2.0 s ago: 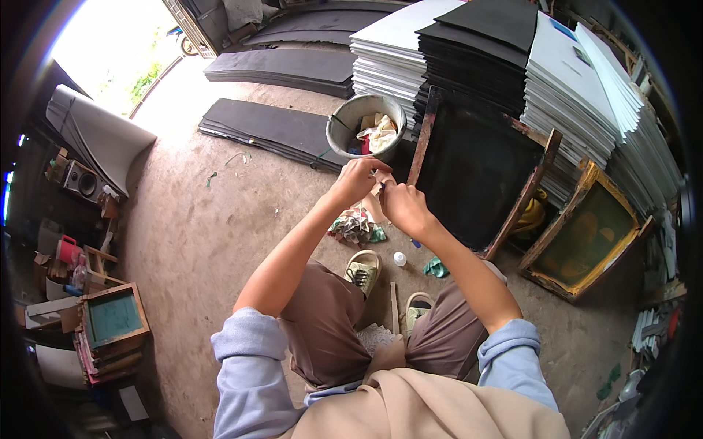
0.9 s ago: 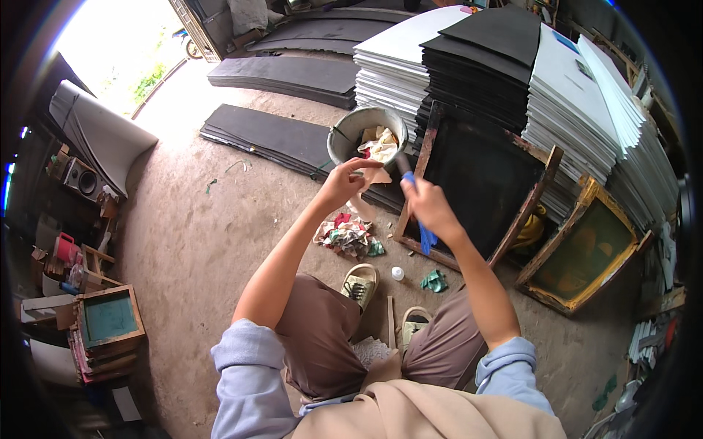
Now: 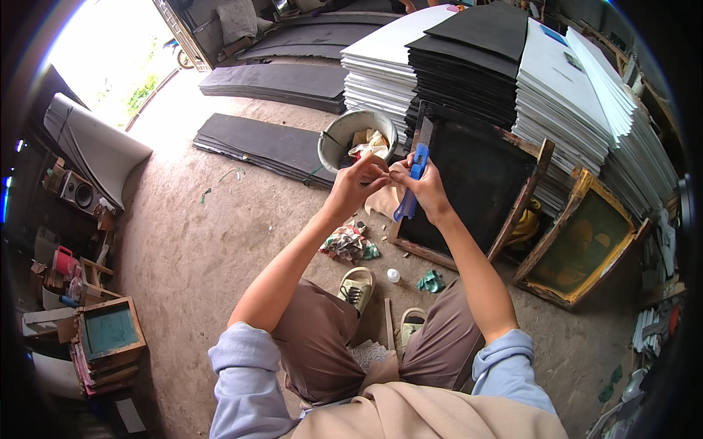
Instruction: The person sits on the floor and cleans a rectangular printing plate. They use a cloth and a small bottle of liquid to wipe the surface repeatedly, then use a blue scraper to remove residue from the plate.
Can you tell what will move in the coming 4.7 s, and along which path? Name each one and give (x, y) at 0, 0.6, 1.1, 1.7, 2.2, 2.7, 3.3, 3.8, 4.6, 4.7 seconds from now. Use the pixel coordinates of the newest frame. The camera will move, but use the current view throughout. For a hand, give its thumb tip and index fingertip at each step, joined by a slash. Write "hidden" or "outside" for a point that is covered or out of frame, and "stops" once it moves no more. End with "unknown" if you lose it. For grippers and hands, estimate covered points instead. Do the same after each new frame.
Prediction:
blue utility knife: (416, 173) (398, 190) (388, 198) (380, 209) (387, 224) (393, 237) (406, 205) (410, 174) (418, 167) (418, 167)
long cream cloth: (382, 195) (358, 193) (365, 197) (365, 206) (365, 213) (366, 220) (347, 185) (372, 191) (401, 186) (401, 186)
left hand: (389, 180)/(385, 167) (364, 168)/(375, 154) (360, 180)/(379, 164) (362, 187)/(375, 176) (371, 193)/(379, 185) (370, 198)/(380, 192) (342, 182)/(355, 169) (355, 187)/(365, 172) (400, 185)/(387, 170) (400, 187)/(390, 170)
right hand: (391, 173)/(404, 165) (393, 190)/(401, 185) (386, 194)/(387, 175) (380, 206)/(384, 201) (370, 208)/(378, 210) (366, 219)/(374, 215) (394, 193)/(402, 206) (388, 173)/(404, 171) (398, 166)/(413, 163) (398, 166)/(413, 164)

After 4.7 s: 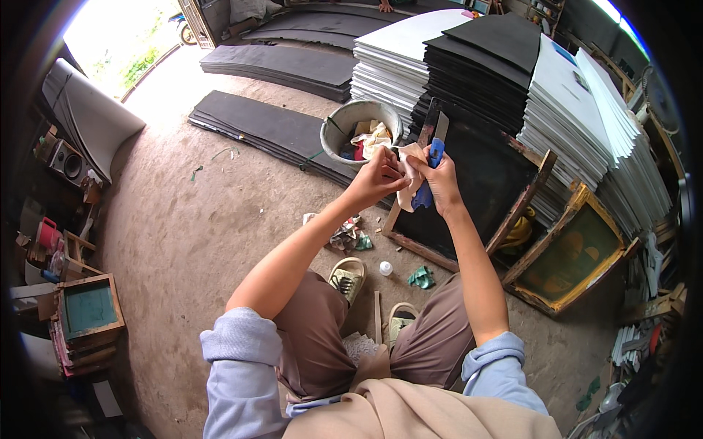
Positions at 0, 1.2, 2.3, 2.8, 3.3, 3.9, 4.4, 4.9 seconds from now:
blue utility knife: (433, 160) (404, 178) (393, 208) (375, 229) (355, 228) (364, 233) stops
long cream cloth: (408, 178) (361, 171) (340, 187) (320, 211) (330, 211) (373, 141) stops
small white cloth piece: hidden hidden hidden hidden (338, 207) (422, 194) (430, 273) (424, 284)
left hand: (406, 179)/(397, 161) (363, 164)/(380, 145) (331, 174)/(349, 159) (313, 201)/(325, 188) (329, 221)/(341, 206) (368, 150)/(374, 138) (389, 231)/(397, 225) (404, 202)/(396, 187)
right hand: (408, 158)/(422, 157) (398, 177)/(407, 178) (388, 212)/(397, 215) (370, 235)/(377, 222) (351, 212)/(347, 199) (434, 197)/(428, 191) (431, 276)/(432, 272) (503, 233)/(521, 235)

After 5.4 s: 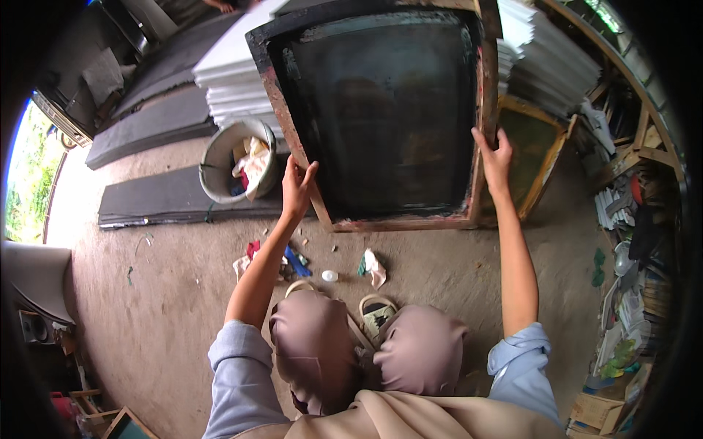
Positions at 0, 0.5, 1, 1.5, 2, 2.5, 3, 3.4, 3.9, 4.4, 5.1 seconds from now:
small white cloth piece: (375, 268) (375, 268) (375, 268) (375, 268) (375, 268) (375, 268) (375, 268) (375, 268) (375, 268) (384, 253) (392, 251)
wooden printing screen with blue and black mesh: (384, 119) (375, 56) (295, 102) (280, 102) (366, 125) (403, 75) (371, 155) (360, 162) stops
green rag: (361, 267) (361, 267) (361, 267) (361, 267) (361, 267) (361, 267) (361, 267) (361, 267) (361, 267) (361, 267) (356, 249)
left hand: (313, 163)/(305, 156) (244, 126)/(259, 115) (214, 204)/(228, 175) (274, 208)/(251, 163) (280, 168)/(298, 135) (293, 118)/(291, 114) (306, 198)/(293, 192) (320, 209)/(299, 202) (325, 232)/(297, 212) (334, 264)/(331, 254) (343, 254)/(342, 247)
right hand: (473, 129)/(480, 125) (546, 24)/(556, 14) (216, 187)/(210, 130) (256, 177)/(304, 89) (355, 148)/(409, 61) (552, 93)/(521, 78) (447, 152)/(447, 155) (429, 156)/(432, 164) (383, 236)/(390, 222) (393, 245)/(393, 243) (388, 237)/(392, 237)

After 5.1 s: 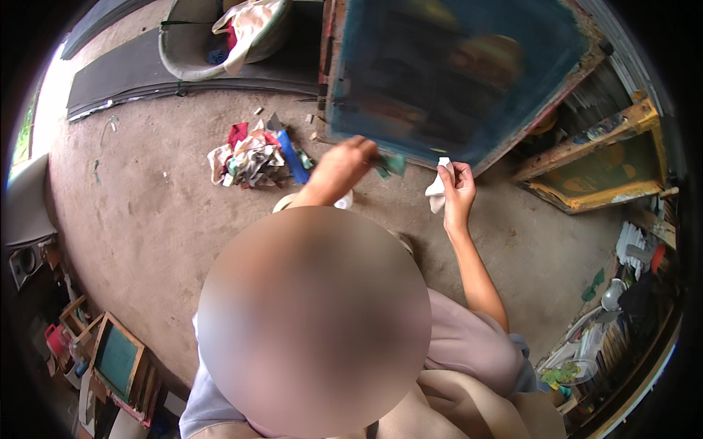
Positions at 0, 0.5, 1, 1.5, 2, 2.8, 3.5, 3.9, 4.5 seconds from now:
small white cloth piece: (438, 185) (360, 153) (385, 164) (430, 176) (389, 173) (383, 160) (464, 46) (458, 43) (473, 22)
green rag: (388, 165) (265, 149) stops
small white plastic bottle: (344, 201) (344, 201) (347, 189) (378, 173) (363, 164) (357, 160) (344, 179) stops
left hand: (367, 165)/(368, 155) (309, 204)/(300, 170) (361, 204)/(361, 180) (399, 201)/(382, 151) (359, 185)/(342, 153) (363, 175)/(352, 151) (348, 175)/(342, 146) (330, 147)/(324, 128) (330, 131)/(319, 106)
right hand: (440, 165)/(443, 165) (366, 146)/(365, 146) (393, 148)/(388, 145) (455, 137)/(435, 127) (409, 141)/(392, 135) (392, 148)/(383, 148) (470, 22)/(462, 13) (466, 25)/(493, 18) (443, 37)/(467, 9)

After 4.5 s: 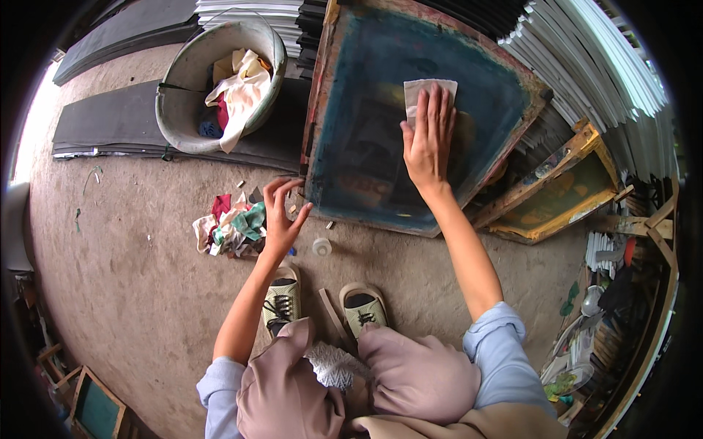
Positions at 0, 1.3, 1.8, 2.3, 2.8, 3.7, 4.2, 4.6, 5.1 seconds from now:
small white cloth piece: (429, 101) (385, 70) (342, 73) (326, 62) (487, 60) (451, 140) (415, 144) (419, 104) (437, 19)
left hand: (308, 205)/(298, 182) (310, 197)/(301, 163) (308, 195)/(301, 163) (308, 195)/(300, 164) (314, 203)/(300, 162) (311, 205)/(297, 163) (310, 206)/(297, 165) (309, 196)/(301, 162) (358, 11)/(318, 3)
right hand: (404, 117)/(424, 89) (391, 104)/(384, 71) (368, 95)/(347, 67) (350, 78)/(336, 46) (427, 74)/(457, 49) (442, 164)/(446, 137) (431, 163)/(417, 141) (433, 116)/(417, 96) (430, 35)/(421, 12)

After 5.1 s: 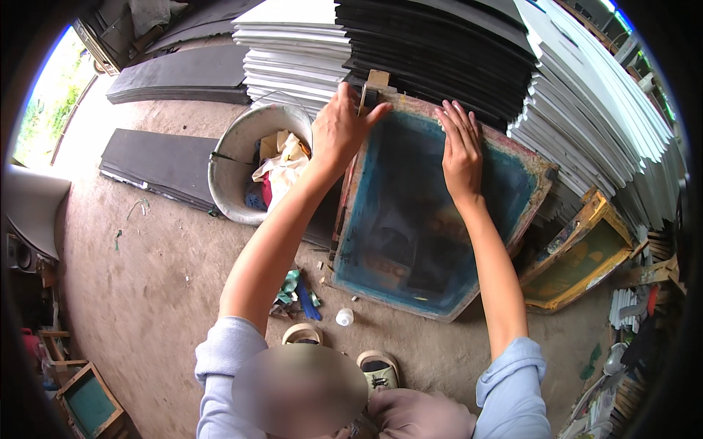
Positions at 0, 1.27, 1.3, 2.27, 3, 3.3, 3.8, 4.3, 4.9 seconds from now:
small white cloth piece: (455, 114) (358, 262) (353, 268) (380, 295) (368, 306) (378, 302) (388, 294) stops
left hand: (387, 110)/(353, 100) (332, 283)/(324, 259) (336, 282)/(328, 256) (354, 325)/(356, 306) (353, 321)/(348, 304) (352, 324)/(351, 305) (337, 282)/(329, 268) (335, 270)/(329, 264) (339, 271)/(328, 264)
right hand: (449, 130)/(440, 109) (362, 257)/(362, 256) (359, 261)/(358, 259) (381, 299)/(384, 289) (375, 308)/(368, 304) (391, 298)/(386, 295) (400, 289)/(397, 283) stops

